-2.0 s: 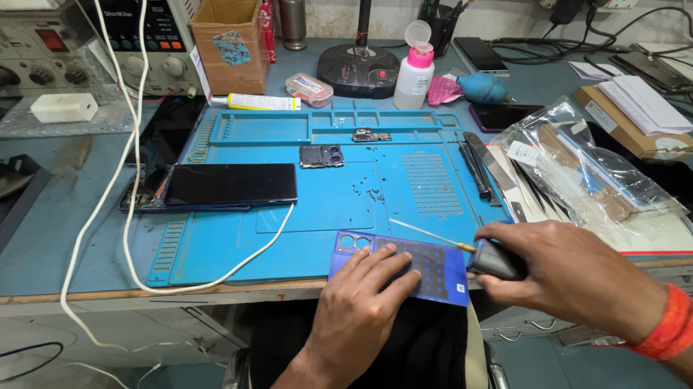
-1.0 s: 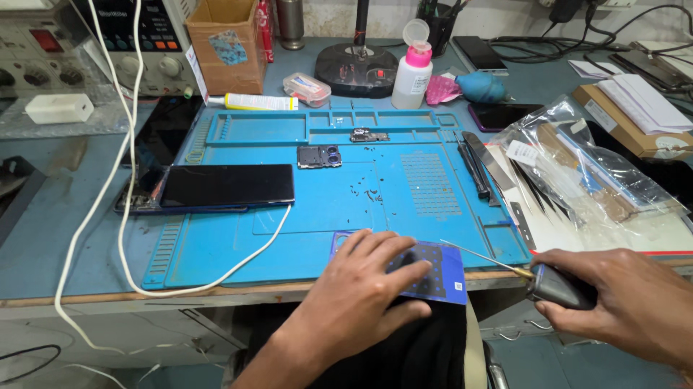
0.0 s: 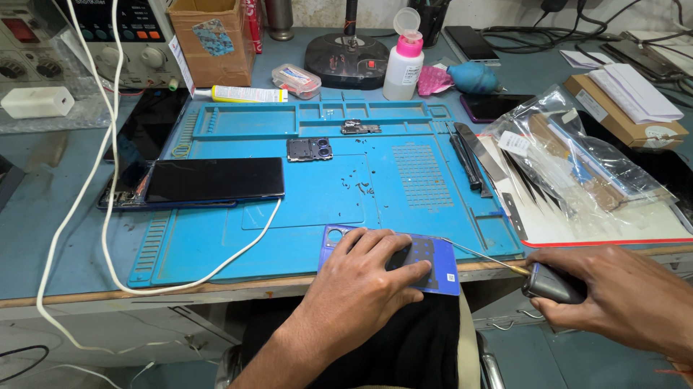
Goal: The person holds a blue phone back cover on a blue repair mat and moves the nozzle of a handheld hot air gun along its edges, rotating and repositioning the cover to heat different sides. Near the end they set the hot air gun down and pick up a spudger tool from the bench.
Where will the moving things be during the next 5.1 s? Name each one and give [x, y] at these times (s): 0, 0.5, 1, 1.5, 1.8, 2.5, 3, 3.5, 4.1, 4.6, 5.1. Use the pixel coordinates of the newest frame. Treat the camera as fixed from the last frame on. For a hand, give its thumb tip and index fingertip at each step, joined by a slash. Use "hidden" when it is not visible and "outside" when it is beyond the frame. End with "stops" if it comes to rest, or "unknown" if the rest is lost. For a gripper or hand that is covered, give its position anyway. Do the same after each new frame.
blue phone back cover: [397, 260] [396, 261] [397, 261] [396, 261] [397, 260] [395, 261] [395, 260] [396, 261] [396, 261] [518, 321] [485, 256]
dark gray handheld tool with thin metal nozzle: [560, 285] [556, 284] [552, 283] [547, 279] [563, 278] [551, 276] [554, 276] [561, 277] [561, 277] [628, 232] [661, 233]
left hand: [421, 301]/[423, 271] [422, 301]/[423, 270] [420, 301]/[422, 270] [421, 301]/[423, 270] [422, 301]/[424, 270] [420, 301]/[422, 270] [421, 300]/[423, 270] [422, 301]/[423, 271] [420, 301]/[423, 269] [506, 358]/[533, 353] [494, 264]/[494, 235]
right hand: [537, 305]/[535, 263] [532, 304]/[532, 266] [526, 301]/[530, 256] [526, 300]/[526, 265] [538, 299]/[529, 250] [528, 298]/[528, 258] [527, 297]/[525, 250] [531, 297]/[531, 253] [530, 296]/[528, 249] [588, 255]/[591, 216] [623, 255]/[630, 209]

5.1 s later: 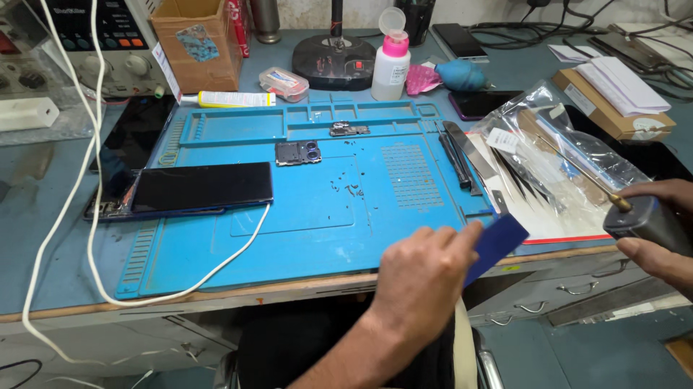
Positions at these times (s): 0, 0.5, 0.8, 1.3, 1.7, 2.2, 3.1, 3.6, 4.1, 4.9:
blue phone back cover: [476, 254] [391, 247] [389, 251] [389, 251] [389, 251] [389, 251] [389, 252] [388, 251] [389, 252] [406, 270]
dark gray handheld tool with thin metal nozzle: [653, 225] [578, 225] [527, 255] [524, 269] [503, 246] [425, 213] [443, 231] [443, 231] [439, 219] [535, 173]
clear plastic bag: [563, 155] [563, 155] [563, 155] [563, 155] [563, 155] [563, 155] [623, 96] [601, 107] stops
black cleaning brush: hidden hidden hidden hidden hidden hidden [529, 174] [537, 169] [458, 231] [516, 181]
left hand: [487, 261]/[485, 233] [424, 270]/[442, 243] [419, 258]/[426, 230] [374, 240]/[375, 240] [368, 214]/[361, 212] [372, 208]/[366, 200] [389, 296]/[383, 235] [383, 294]/[383, 244] [381, 297]/[382, 260] [402, 306]/[412, 297]
right hand: [616, 247]/[622, 201] [551, 246]/[548, 205] [499, 280]/[491, 228] [510, 294]/[492, 243] [472, 263]/[478, 225] [408, 208]/[432, 187] [557, 136]/[564, 114] [532, 164]/[526, 147] [427, 235]/[432, 185] [504, 196]/[484, 166]

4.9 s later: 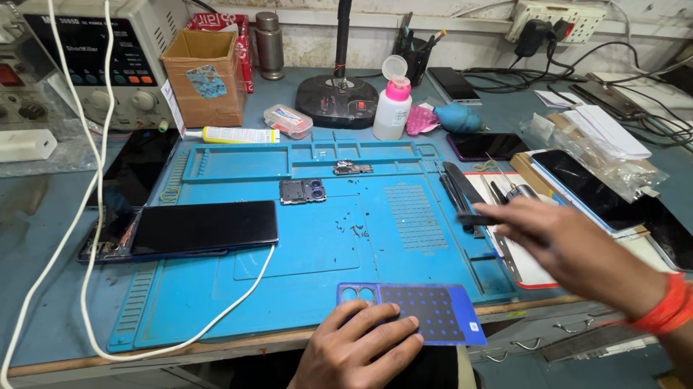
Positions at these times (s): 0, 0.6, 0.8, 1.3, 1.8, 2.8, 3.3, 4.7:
black cleaning brush: [514, 221] [448, 270] [466, 276] [439, 273] [435, 270] [515, 269] [516, 259] [549, 261]
left hand: [404, 348]/[414, 339] [405, 351]/[414, 339] [405, 348]/[414, 337] [403, 349]/[414, 336] [405, 350]/[416, 337] [404, 345]/[415, 335] [406, 348]/[416, 335] [426, 345]/[430, 294]
right hand: [502, 235]/[482, 205] [410, 287]/[415, 278] [428, 290]/[429, 281] [403, 290]/[411, 285] [398, 288]/[406, 284] [453, 285]/[454, 277] [455, 277]/[455, 266] [494, 264]/[496, 250]

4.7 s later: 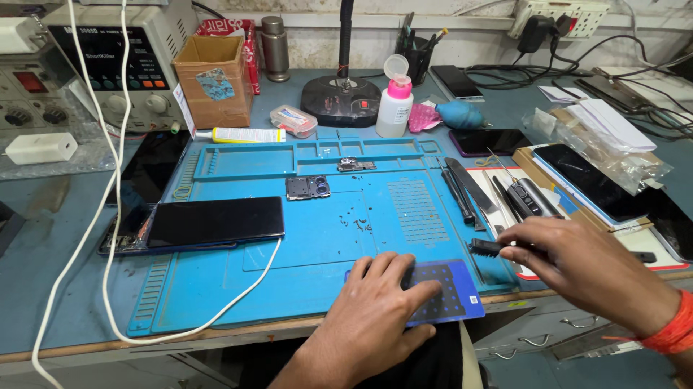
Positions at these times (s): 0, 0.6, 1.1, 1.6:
black cleaning brush: [552, 254] [468, 236] [496, 231] [506, 226]
left hand: [430, 337]/[434, 287] [422, 340]/[416, 293] [428, 338]/[420, 293] [417, 334]/[407, 273]
right hand: [498, 259]/[500, 245] [440, 256]/[423, 248] [461, 255]/[440, 242] [466, 232]/[458, 217]

